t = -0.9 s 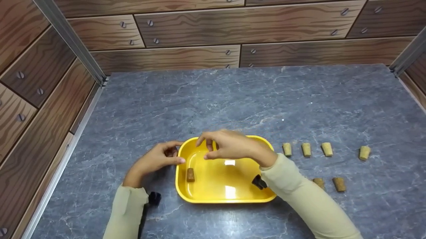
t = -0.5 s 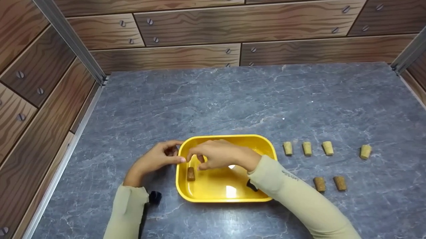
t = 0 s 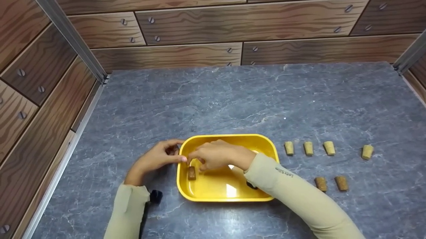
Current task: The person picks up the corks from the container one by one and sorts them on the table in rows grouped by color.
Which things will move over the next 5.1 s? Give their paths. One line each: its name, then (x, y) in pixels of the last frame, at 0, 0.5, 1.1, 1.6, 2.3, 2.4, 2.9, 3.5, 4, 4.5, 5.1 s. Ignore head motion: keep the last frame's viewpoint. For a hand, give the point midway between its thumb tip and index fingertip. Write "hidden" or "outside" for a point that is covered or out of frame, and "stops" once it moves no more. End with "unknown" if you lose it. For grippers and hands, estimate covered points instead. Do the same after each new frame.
dark brown cork: (192, 173) (192, 173) (205, 165) (206, 165) (207, 162) (209, 161) (208, 153) (238, 137) (280, 137) (325, 149) (355, 162)
right hand: (200, 169) (200, 173) (214, 167) (211, 168) (216, 165) (217, 164) (219, 157) (244, 144) (283, 142) (325, 153) (353, 167)

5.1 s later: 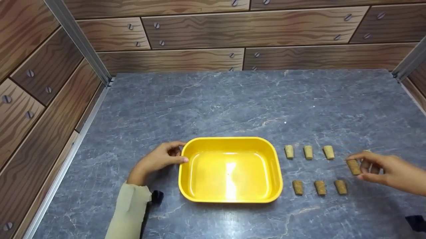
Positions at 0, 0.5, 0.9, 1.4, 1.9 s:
dark brown cork: (354, 167) (361, 177) (366, 184) stops
right hand: (353, 171) (360, 180) (366, 186) (365, 187) (362, 186)

